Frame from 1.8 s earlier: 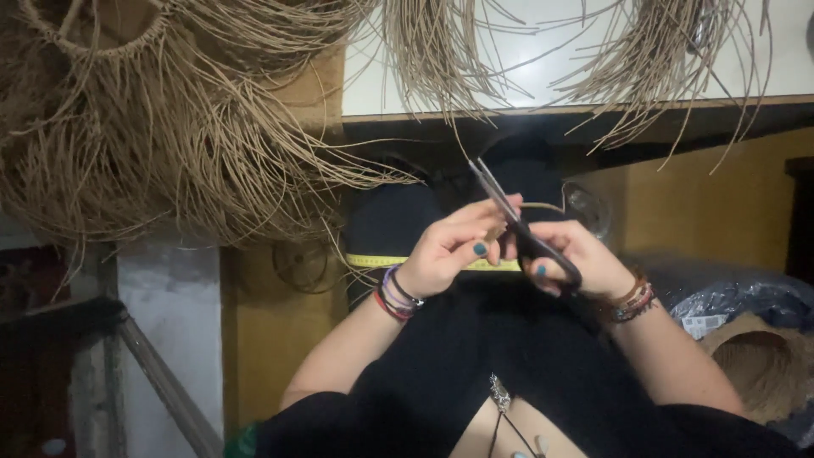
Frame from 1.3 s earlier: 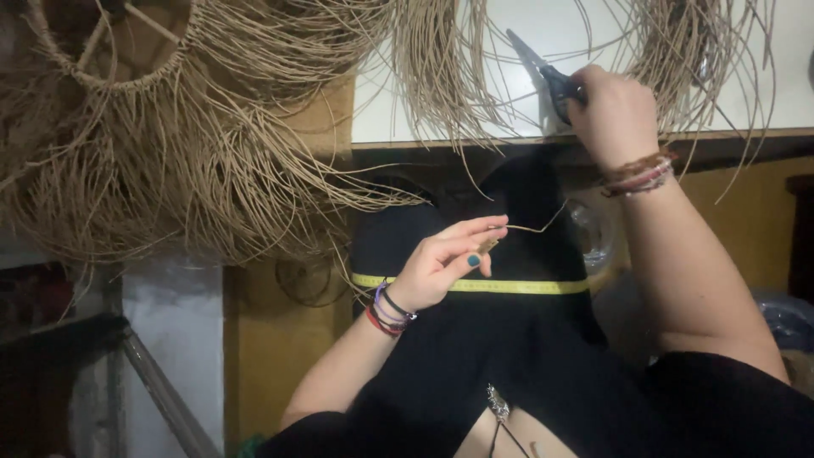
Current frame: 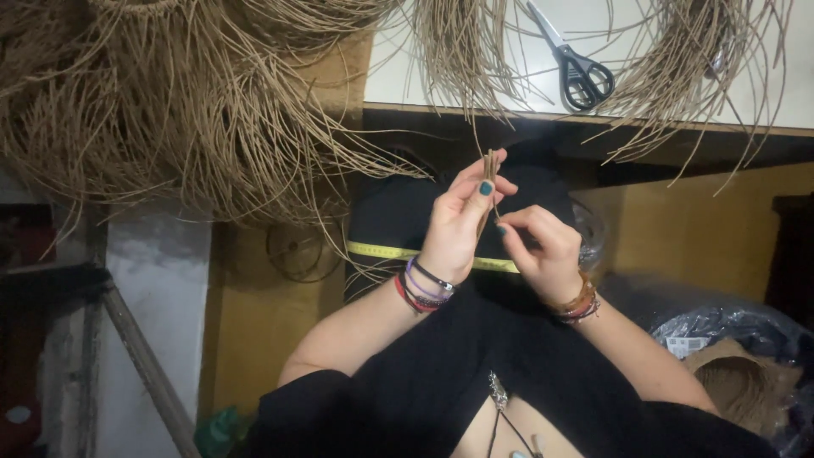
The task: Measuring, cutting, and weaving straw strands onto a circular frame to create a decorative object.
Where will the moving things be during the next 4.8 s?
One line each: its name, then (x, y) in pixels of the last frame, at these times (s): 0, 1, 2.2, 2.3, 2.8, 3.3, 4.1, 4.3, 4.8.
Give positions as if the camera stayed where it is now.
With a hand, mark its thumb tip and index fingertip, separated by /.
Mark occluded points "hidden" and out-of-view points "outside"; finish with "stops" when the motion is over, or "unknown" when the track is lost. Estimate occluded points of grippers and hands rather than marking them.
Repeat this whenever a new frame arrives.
black-handled scissors: (570, 61) (570, 61) (570, 61) (570, 61) (570, 61) (593, 64) (554, 231) (549, 233) (548, 240)
small bundle of straw strands: (491, 191) (415, 217) (467, 226) (465, 225) (514, 232) (510, 185) (496, 204) (506, 220) (507, 241)
left hand: (492, 182)/(514, 187) (252, 170)/(261, 164) (341, 239)/(351, 225) (329, 239)/(339, 226) (516, 249)/(513, 194) (500, 200)/(500, 217) (482, 209)/(491, 207) (490, 221)/(498, 218) (503, 253)/(508, 273)
right hand: (502, 223)/(498, 221) (568, 252)/(580, 263) (586, 237)/(600, 242) (595, 233)/(604, 245) (529, 242)/(527, 235) (606, 99)/(618, 68) (550, 276)/(529, 233) (535, 279)/(526, 239) (558, 272)/(545, 273)

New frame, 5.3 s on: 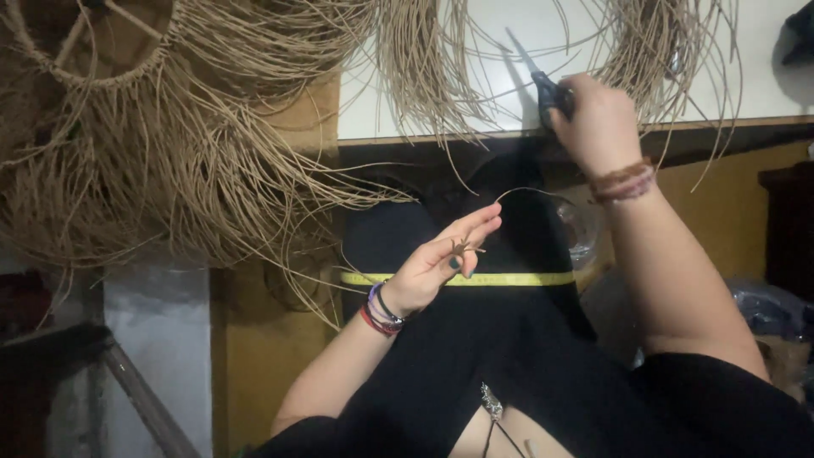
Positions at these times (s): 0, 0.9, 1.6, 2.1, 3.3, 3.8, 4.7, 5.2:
black-handled scissors: (543, 85) (526, 81) stops
small bundle of straw strands: (463, 248) (483, 209) (612, 53) hidden hidden hidden hidden hidden
long straw strand length: hidden hidden hidden hidden (681, 215) (685, 213) (693, 195) (613, 205)
left hand: (464, 257)/(489, 241) (490, 205)/(508, 212) (406, 227)/(428, 208) outside (510, 64)/(504, 2) (674, 174)/(751, 168) (714, 101)/(774, 94) (540, 241)/(570, 224)
right hand: (560, 113)/(567, 87) (467, 275)/(484, 284) (796, 148)/outside (679, 55)/outside (682, 232)/(677, 244) (697, 222)/(685, 229) (703, 239)/(691, 233) (643, 243)/(627, 236)

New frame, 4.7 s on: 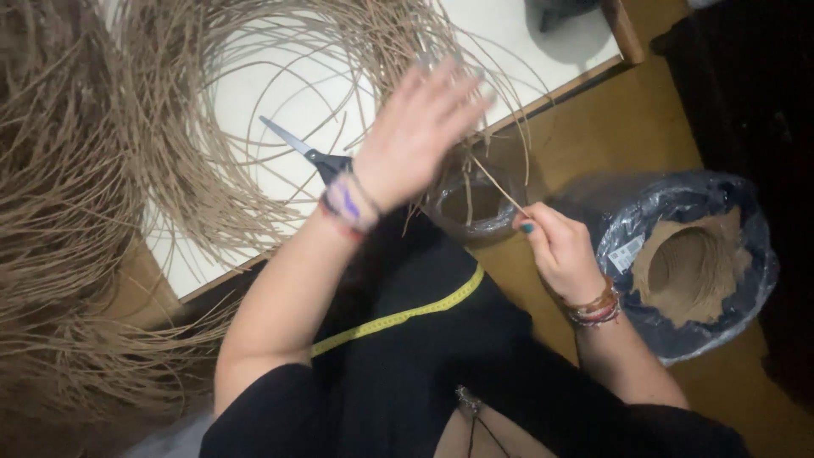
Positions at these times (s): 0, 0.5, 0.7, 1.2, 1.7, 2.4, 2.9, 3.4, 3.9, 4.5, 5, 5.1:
yellow measuring tape: (410, 314) (410, 314) (389, 313) (370, 340) (384, 346) (380, 336) (373, 325) (338, 319) (338, 307) (331, 304) (352, 337) (361, 343)
long straw strand length: (501, 188) (441, 231) (386, 281) (294, 364) (315, 343) (331, 323) (347, 301) (296, 372) (292, 362) (295, 341) (308, 390) (312, 390)
left hand: (447, 119)/(488, 90) (390, 303)/(406, 275) (345, 328)/(337, 311) (341, 387)/(341, 368) (327, 427)/(337, 414) (300, 432)/(303, 422) (288, 415)/(288, 410) (285, 388)/(273, 374) (273, 376)/(267, 361) (217, 356)/(220, 349) (236, 416)/(215, 402) (298, 404)/(301, 394)
right hand: (529, 226)/(517, 224) (481, 256)/(467, 253) (432, 289)/(412, 288) (321, 361)/(327, 366) (351, 349)/(352, 349) (370, 332)/(363, 331) (385, 313)/(380, 316) (324, 370)/(335, 373) (324, 372)/(334, 372) (379, 332)/(372, 332) (337, 374)/(339, 379) (327, 381)/(332, 385)

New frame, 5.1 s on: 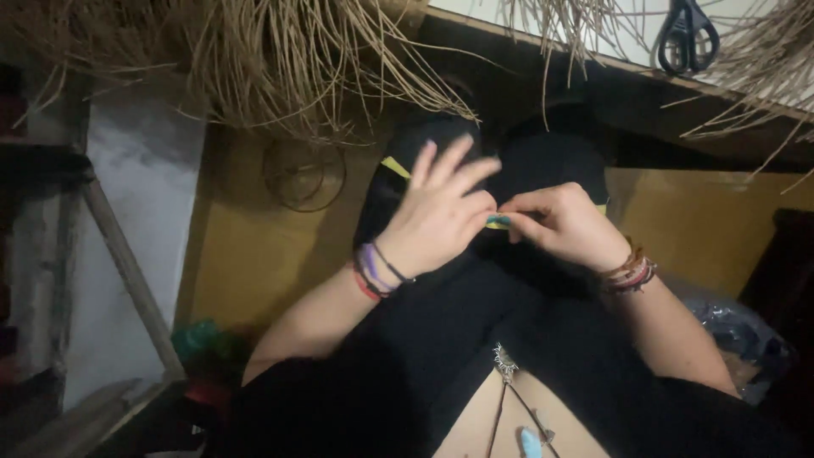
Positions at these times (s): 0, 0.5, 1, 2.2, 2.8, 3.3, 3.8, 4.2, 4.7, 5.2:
black-handled scissors: (684, 23) (684, 23) (684, 23) (684, 23) (684, 23) (684, 23) (684, 23) (684, 23) (684, 23) (681, 46)
yellow measuring tape: (493, 221) (518, 208) (596, 241) (603, 224) (603, 229) (586, 235) (530, 228) (580, 219) (599, 223) (599, 223)
long straw strand length: (496, 214) (496, 209) (557, 244) (524, 235) (523, 235) (514, 241) (486, 232) (535, 228) (563, 200) (589, 164)
left hand: (489, 213)/(488, 208) (383, 184)/(387, 191) (549, 243)/(548, 239) (419, 200)/(417, 206) (400, 194)/(398, 198) (398, 211)/(395, 220) (385, 207)/(375, 215) (512, 219)/(530, 190) (553, 200)/(548, 206) (546, 176)/(559, 181)
right hand: (510, 219)/(504, 227) (626, 249)/(611, 244) (568, 255)/(561, 251) (633, 279)/(620, 274) (640, 284)/(629, 278) (631, 281)/(628, 279) (589, 273)/(586, 266) (563, 241)/(566, 242) (573, 212)/(570, 206) (659, 79)/(686, 59)

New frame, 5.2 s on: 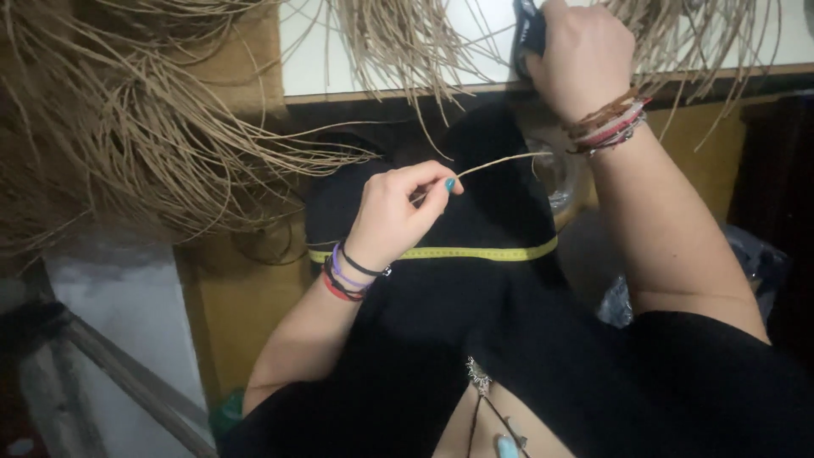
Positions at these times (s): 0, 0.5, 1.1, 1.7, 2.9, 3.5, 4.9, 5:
black-handled scissors: (528, 25) (603, 235) (508, 232) (506, 234) (527, 16) stops
long straw strand length: (477, 168) (465, 165) (493, 213) (496, 214) (473, 203) (483, 170) (438, 181) (429, 178)
left hand: (442, 192)/(456, 192) (436, 191)/(449, 198) (471, 226)/(483, 228) (479, 234)/(478, 245) (454, 227)/(457, 247) (467, 175)/(480, 167) (372, 155)/(385, 149) (319, 154)/(327, 142)
right hand: (538, 50)/(553, 25) (598, 265)/(579, 213) (491, 297)/(491, 243) (490, 283)/(493, 250) (534, 69)/(520, 58) (499, 192)/(471, 195) (510, 208)/(497, 206) (535, 204)/(523, 204)

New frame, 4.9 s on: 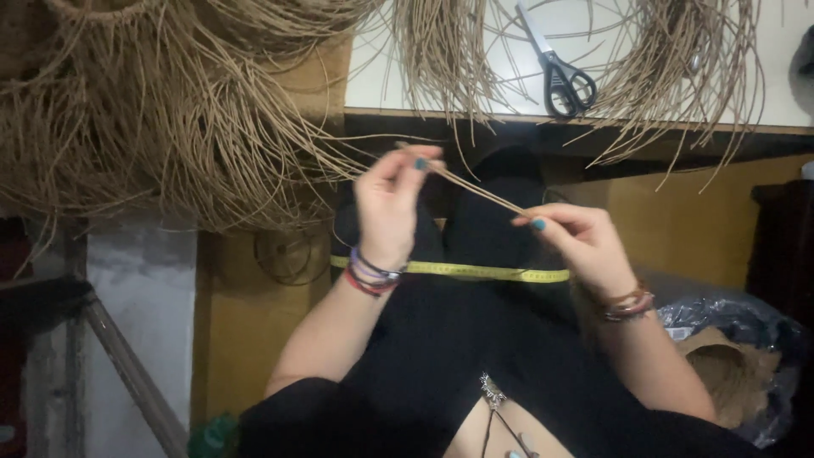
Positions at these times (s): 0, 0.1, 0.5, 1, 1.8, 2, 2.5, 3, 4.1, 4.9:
black-handled scissors: (556, 67) (556, 67) (556, 67) (556, 67) (556, 67) (556, 67) (556, 67) (556, 67) (606, 244) (530, 256)
long straw strand length: (476, 190) (466, 187) (461, 247) (511, 255) (501, 240) (498, 243) (477, 229) (510, 225) (483, 191) (500, 247)
left hand: (424, 157)/(436, 153) (375, 151)/(384, 141) (286, 173)/(261, 141) (500, 258)/(493, 262) (500, 246)/(492, 249) (478, 244)/(469, 250) (403, 227)/(393, 241) (511, 233)/(504, 229) (463, 208)/(467, 212) (484, 261)/(486, 263)
right hand: (535, 225)/(523, 223) (558, 225)/(547, 225) (562, 256)/(553, 256) (533, 261)/(525, 259) (514, 245)/(516, 253) (537, 243)/(534, 247) (565, 236)/(564, 242) (524, 226)/(529, 234) (602, 274)/(574, 228) (525, 301)/(521, 269)

